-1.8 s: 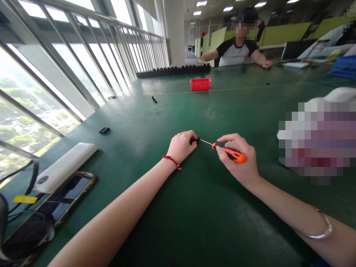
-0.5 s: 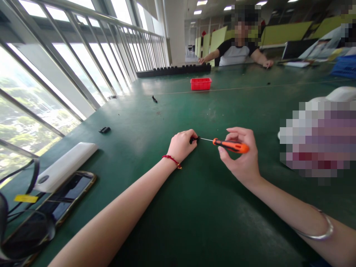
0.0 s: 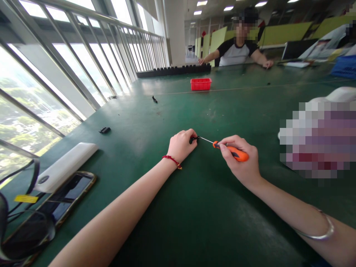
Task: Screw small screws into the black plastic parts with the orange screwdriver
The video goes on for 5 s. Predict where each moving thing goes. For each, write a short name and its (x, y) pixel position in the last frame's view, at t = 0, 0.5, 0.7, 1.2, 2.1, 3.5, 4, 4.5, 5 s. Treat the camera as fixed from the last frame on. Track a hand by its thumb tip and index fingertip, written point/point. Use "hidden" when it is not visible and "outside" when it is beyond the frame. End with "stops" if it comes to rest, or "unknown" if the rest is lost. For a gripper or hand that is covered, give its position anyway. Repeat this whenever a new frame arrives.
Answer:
right hand: (220, 147)/(220, 148) (219, 146)/(219, 148) (221, 145)/(220, 148) (223, 146)/(221, 150) (223, 148)/(221, 152) (218, 150)/(223, 139) (219, 149)/(222, 142) (220, 150)/(222, 141) (219, 149)/(221, 145)

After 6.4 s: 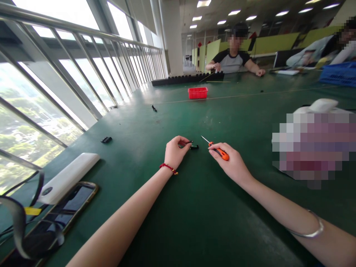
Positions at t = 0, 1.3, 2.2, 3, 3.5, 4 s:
thin black plastic piece: (187, 142) (205, 154) (205, 154) (205, 154) (205, 155) hidden
left hand: (191, 144)/(189, 144) (196, 149)/(197, 145) (191, 146)/(191, 146) (195, 146)/(195, 146) (202, 156)/(202, 156) (193, 152)/(194, 152)

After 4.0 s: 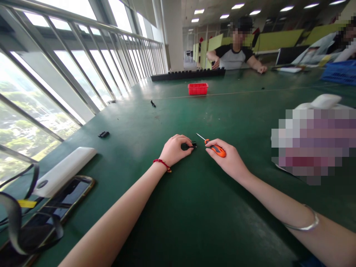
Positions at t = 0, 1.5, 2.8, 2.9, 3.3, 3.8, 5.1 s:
orange and black screwdriver: (215, 148) (214, 149) (224, 154) stops
small black plastic part: (193, 145) (128, 148) (188, 142) stops
left hand: (191, 148)/(192, 148) (128, 148)/(124, 149) (190, 144)/(193, 143) stops
right hand: (208, 150)/(206, 149) (208, 152)/(206, 151) (215, 150)/(215, 154) (215, 150)/(215, 154) (215, 150)/(215, 152) (215, 149)/(215, 151) (216, 149)/(219, 144)

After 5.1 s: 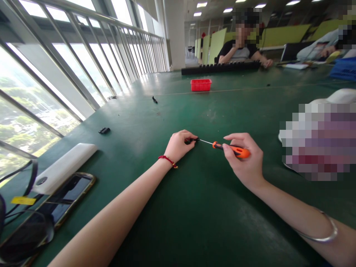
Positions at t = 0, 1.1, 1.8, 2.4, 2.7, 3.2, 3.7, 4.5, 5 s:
left hand: (193, 142)/(198, 140) (193, 142)/(196, 140) (193, 142)/(195, 141) (193, 142)/(195, 141) (193, 142)/(195, 141) (193, 142)/(195, 141) (193, 142)/(195, 141) (193, 142)/(195, 141) (193, 141)/(190, 132)
right hand: (223, 147)/(226, 141) (222, 146)/(226, 139) (220, 148)/(224, 139) (221, 149)/(232, 131) (221, 148)/(226, 137) (219, 149)/(224, 138) (218, 148)/(221, 143) (218, 149)/(218, 148) (218, 149)/(216, 149)

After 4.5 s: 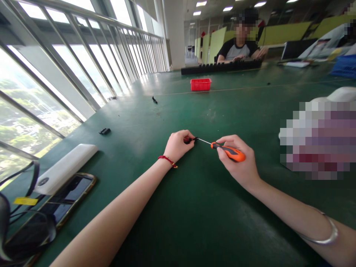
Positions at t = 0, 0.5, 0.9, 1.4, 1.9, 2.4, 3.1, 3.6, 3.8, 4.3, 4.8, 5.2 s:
orange and black screwdriver: (228, 151) (227, 149) (227, 148) (231, 149) (230, 149) (229, 151) (226, 155) (228, 153) (227, 154) (228, 153) (229, 143) (229, 148)
left hand: (193, 142)/(195, 141) (193, 141)/(190, 132) (193, 141)/(194, 137) (193, 141)/(195, 141) (193, 141)/(196, 140) (194, 142)/(196, 142) (193, 142)/(195, 142) stops
right hand: (218, 149)/(217, 148) (218, 149)/(216, 149) (219, 148)/(217, 148) (221, 148)/(220, 149) (220, 148)/(219, 149) (219, 148)/(220, 145) (213, 153)/(217, 144) (217, 151)/(220, 143) (217, 152)/(221, 139) (217, 151)/(220, 142) (220, 149)/(226, 135) (218, 151)/(224, 136)

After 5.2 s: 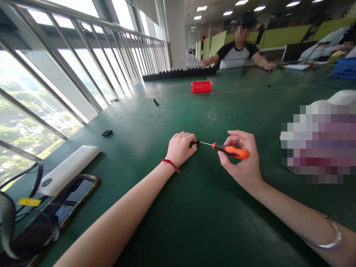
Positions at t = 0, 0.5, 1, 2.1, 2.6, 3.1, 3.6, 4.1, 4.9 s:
orange and black screwdriver: (230, 150) (230, 156) (229, 147) (230, 147) (224, 152) (220, 154) stops
small black plastic part: (195, 142) (195, 144) (195, 143) (195, 143) (191, 141) (191, 141) (191, 140) (192, 141) (137, 140)
left hand: (194, 144)/(195, 145) (195, 145)/(195, 146) (195, 145)/(195, 145) (194, 145)/(195, 145) (194, 142)/(194, 142) (194, 141)/(195, 141) (194, 142)/(194, 141) (195, 142)/(195, 142) (142, 142)/(141, 141)
right hand: (220, 153)/(225, 138) (217, 152)/(221, 144) (220, 152)/(226, 139) (221, 152)/(225, 140) (215, 153)/(213, 149) (212, 157)/(210, 150) stops

